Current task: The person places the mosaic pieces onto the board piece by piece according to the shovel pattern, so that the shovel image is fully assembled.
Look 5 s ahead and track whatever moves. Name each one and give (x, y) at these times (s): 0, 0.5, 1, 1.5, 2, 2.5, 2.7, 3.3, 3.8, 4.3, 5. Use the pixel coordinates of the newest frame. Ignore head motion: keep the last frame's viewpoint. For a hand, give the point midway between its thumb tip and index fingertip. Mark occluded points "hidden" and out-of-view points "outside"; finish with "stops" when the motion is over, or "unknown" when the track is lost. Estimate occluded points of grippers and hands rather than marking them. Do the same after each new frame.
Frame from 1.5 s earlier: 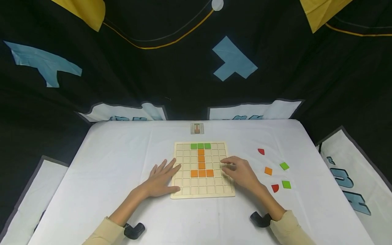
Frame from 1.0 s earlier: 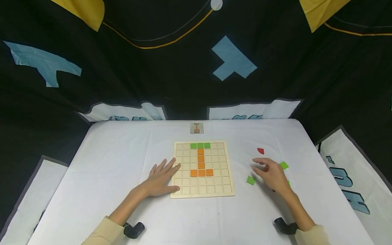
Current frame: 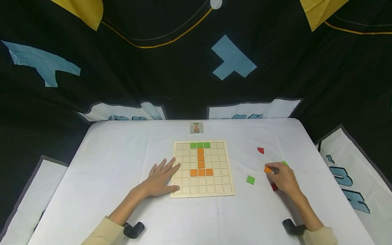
orange square tile: (268, 169) (255, 167) (228, 170) (206, 178) (202, 180) stops
right hand: (262, 169) (248, 167) (222, 170) (200, 177) (196, 180) (195, 180) (196, 180) (197, 177) (221, 172) (243, 178) (243, 178)

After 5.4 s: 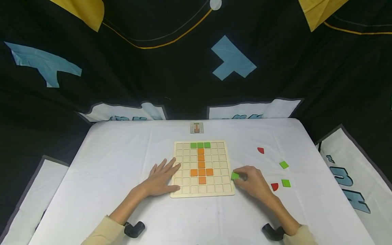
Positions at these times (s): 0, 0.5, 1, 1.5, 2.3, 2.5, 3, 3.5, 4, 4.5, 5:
green square tile: (235, 176) (216, 177) (211, 180) stops
green square tile: (284, 165) (284, 165) (284, 165) (284, 165) (284, 165) (284, 165) (284, 165) (284, 165) (284, 165) (283, 165) (274, 163)
right hand: (229, 176) (210, 177) (205, 180) (204, 180) (205, 180) (205, 180) (221, 173) (264, 163) (279, 166) (279, 166) (270, 164)

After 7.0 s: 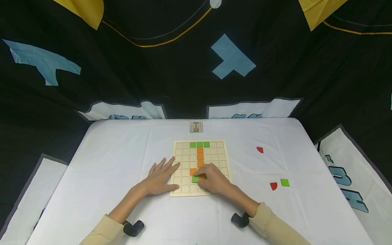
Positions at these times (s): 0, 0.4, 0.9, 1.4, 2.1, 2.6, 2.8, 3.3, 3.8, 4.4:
right hand: (192, 178) (190, 179) (189, 180) (188, 179) (197, 174) (230, 168) (243, 169) (275, 176) (284, 186) (283, 183)

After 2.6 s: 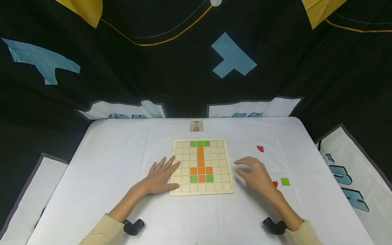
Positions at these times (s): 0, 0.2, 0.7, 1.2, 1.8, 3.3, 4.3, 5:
green square tile: (285, 182) (285, 182) (285, 182) (285, 182) (285, 182) (222, 178) (203, 187) (202, 187)
right hand: (230, 167) (244, 168) (275, 176) (284, 185) (283, 182) (219, 179) (201, 185) (198, 186)

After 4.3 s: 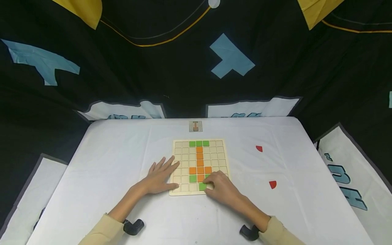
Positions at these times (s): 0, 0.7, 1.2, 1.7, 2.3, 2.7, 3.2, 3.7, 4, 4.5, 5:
red quarter-circle tile: (273, 184) (273, 184) (273, 184) (273, 184) (273, 184) (273, 184) (273, 184) (270, 183) (262, 181) (233, 180) (212, 183)
right hand: (201, 185) (197, 186) (197, 186) (197, 187) (225, 179) (257, 181) (268, 185) (264, 183) (255, 181) (227, 180) (207, 184)

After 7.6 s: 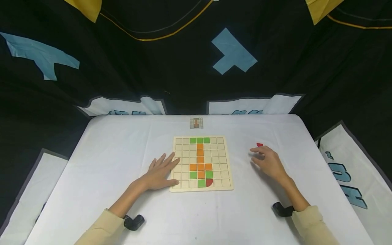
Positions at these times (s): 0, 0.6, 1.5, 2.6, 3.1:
red quarter-circle tile: (260, 144) (260, 146) (239, 153) (196, 183) (194, 183)
right hand: (245, 155) (255, 147) (234, 154) (191, 183) (189, 184)

